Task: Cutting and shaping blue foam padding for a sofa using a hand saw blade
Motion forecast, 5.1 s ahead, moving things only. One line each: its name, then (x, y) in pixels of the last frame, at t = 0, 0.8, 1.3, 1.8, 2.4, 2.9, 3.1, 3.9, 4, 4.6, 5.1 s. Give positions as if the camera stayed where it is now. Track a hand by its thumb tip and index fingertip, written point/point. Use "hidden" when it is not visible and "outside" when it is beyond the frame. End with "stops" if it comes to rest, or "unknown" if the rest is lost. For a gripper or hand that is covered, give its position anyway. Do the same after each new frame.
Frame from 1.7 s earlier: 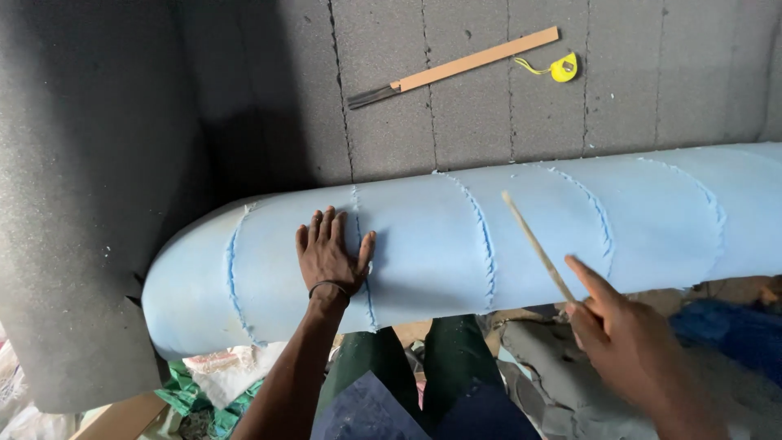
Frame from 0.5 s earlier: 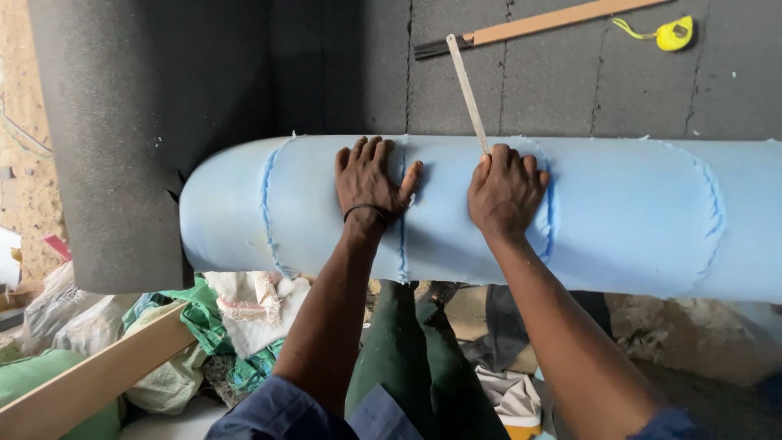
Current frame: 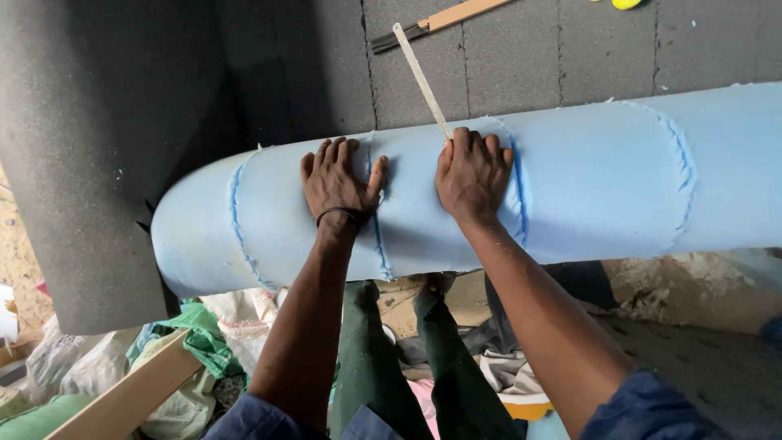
thin metal hacksaw blade: (423, 82) (419, 77) (425, 89) (428, 92) (432, 97) (397, 80) (376, 112) (365, 115) (367, 116) (370, 121) hidden
left hand: (384, 159)/(357, 145) (380, 157)/(350, 138) (369, 154)/(346, 139) (348, 135)/(335, 131) (360, 124)/(345, 137) (356, 136)/(359, 144) (363, 142)/(362, 148) (363, 134)/(362, 138) (365, 136)/(362, 138) (372, 138)/(363, 140) (371, 138)/(363, 139)
right hand: (447, 139)/(456, 145) (443, 136)/(453, 140) (446, 142)/(454, 143) (447, 144)/(455, 145) (448, 147)/(458, 146) (421, 107)/(420, 106) (397, 125)/(390, 123) (378, 121)/(374, 123) (383, 121)/(377, 124) (378, 118)/(374, 130) (380, 124)/(376, 128)

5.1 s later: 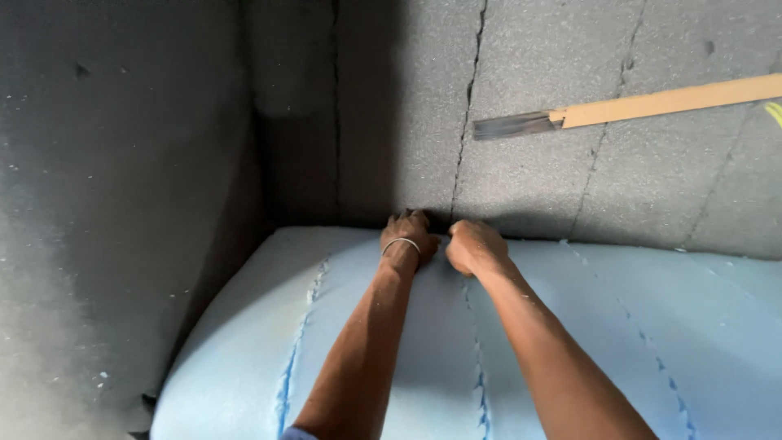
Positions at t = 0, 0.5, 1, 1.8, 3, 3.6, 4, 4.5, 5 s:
right hand: (461, 250)/(449, 237) (463, 253)/(451, 232) (458, 268)/(464, 249) (463, 268)/(455, 244) (463, 268)/(461, 256) (477, 269)/(458, 251) stops

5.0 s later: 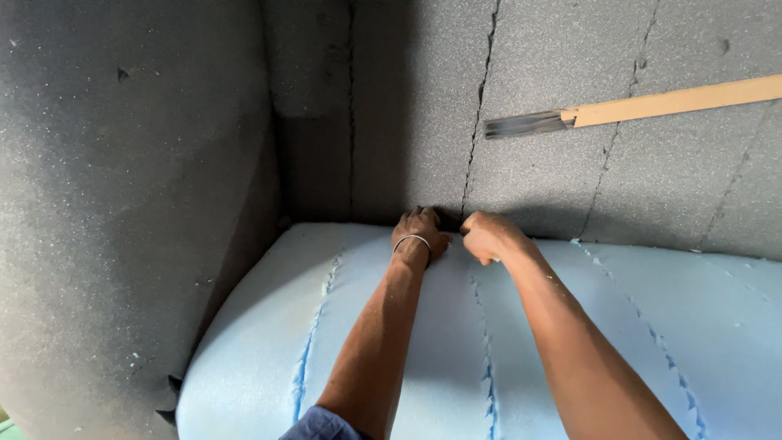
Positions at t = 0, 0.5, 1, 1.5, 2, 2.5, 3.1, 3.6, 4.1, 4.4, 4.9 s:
thin metal hacksaw blade: (461, 232) (459, 233) (466, 241) (465, 246) (462, 239) (467, 247) (476, 256) (487, 274) (476, 270) (487, 305) (491, 347)
left hand: (449, 236)/(434, 225) (450, 236)/(433, 225) (454, 238)/(435, 224) (452, 233)/(433, 222) (448, 239)/(434, 229) (446, 354)/(411, 308) stops
right hand: (486, 269)/(469, 246) (475, 263)/(465, 246) (478, 248)/(474, 250) (477, 258)/(476, 265) (478, 256)/(474, 258) (473, 253)/(468, 260) (486, 263)/(478, 254) (502, 281)/(495, 273) (484, 279)/(478, 267) (502, 320)/(491, 302) (506, 367)/(491, 338)

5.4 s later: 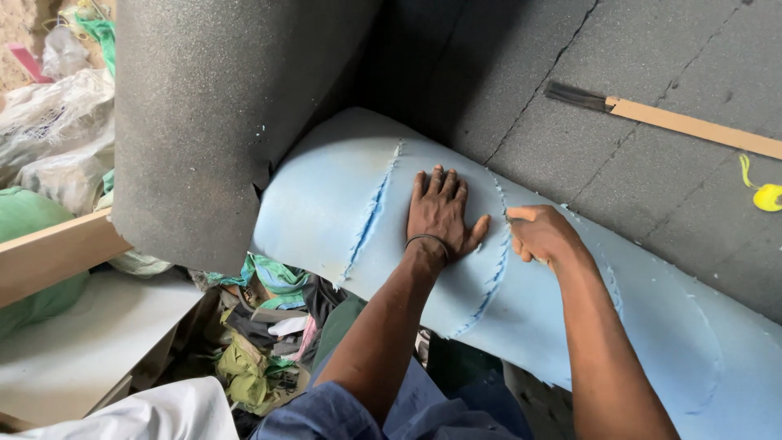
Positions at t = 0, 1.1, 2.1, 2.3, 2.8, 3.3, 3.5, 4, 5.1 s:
thin metal hacksaw blade: (508, 221) (505, 315) (432, 174) (433, 173) (429, 172) (421, 178) (420, 178) (417, 178) (419, 166)
left hand: (487, 215)/(463, 180) (490, 223)/(470, 177) (372, 178)/(366, 149) (375, 180)/(366, 149) (375, 176)/(366, 149) (378, 177)/(367, 147) (374, 179)/(366, 148) (374, 178)/(365, 145) (368, 177)/(360, 144)
right hand: (518, 226)/(508, 213) (517, 354)/(506, 309) (455, 236)/(454, 234) (454, 235)/(455, 233) (450, 235)/(451, 234) (445, 239)/(447, 235) (442, 240)/(447, 236) (440, 239)/(443, 233) (440, 228)/(441, 227)

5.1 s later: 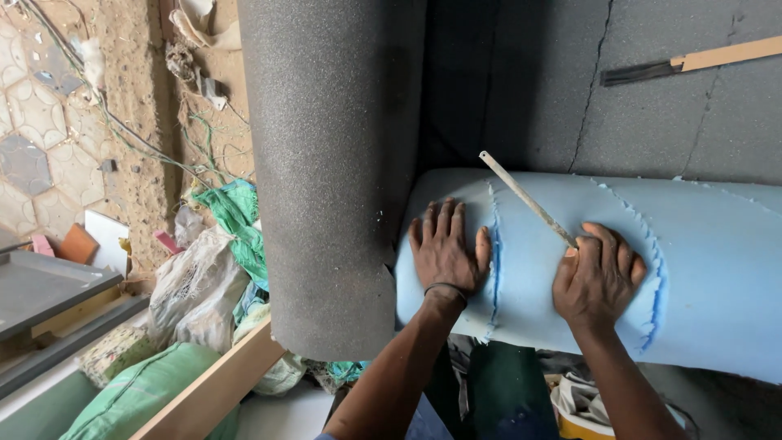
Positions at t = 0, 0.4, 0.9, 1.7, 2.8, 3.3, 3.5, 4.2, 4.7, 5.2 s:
thin metal hacksaw blade: (529, 200) (535, 201) (524, 167) (504, 173) (508, 171) (509, 174) (509, 175) (505, 169) (510, 169) (516, 168)
right hand: (580, 251)/(579, 249) (582, 250)/(582, 249) (550, 183)/(540, 170) (517, 182)/(504, 176) (513, 169)/(515, 179) (514, 174)/(514, 172) (513, 176)/(514, 181) (506, 166)/(513, 177) (509, 169)/(509, 167) (538, 173)/(524, 168)

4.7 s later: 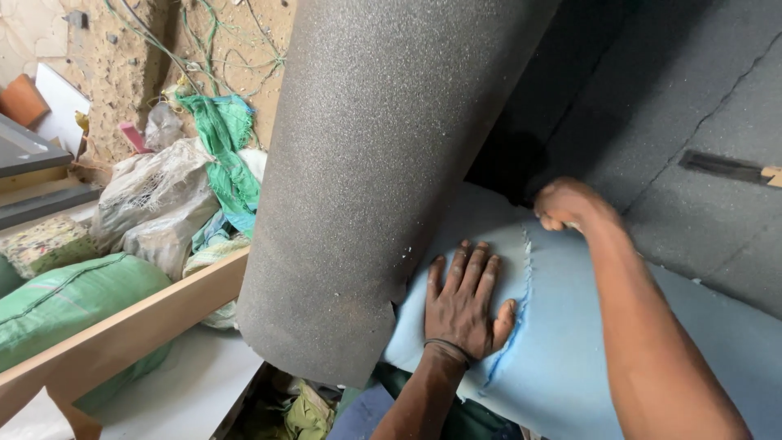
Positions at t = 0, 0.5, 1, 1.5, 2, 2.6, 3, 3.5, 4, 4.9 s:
thin metal hacksaw blade: (554, 222) (570, 235) (543, 222) (547, 225) (545, 224) (543, 218) (539, 219) hidden hidden hidden
right hand: (546, 214)/(545, 208) (594, 254)/(576, 236) (548, 228)/(539, 217) (553, 230)/(541, 220) (554, 234)/(544, 223) (552, 227)/(540, 218) (548, 227)/(530, 220) (533, 221)/(530, 230) (528, 225)/(532, 233) (531, 216)/(529, 227)

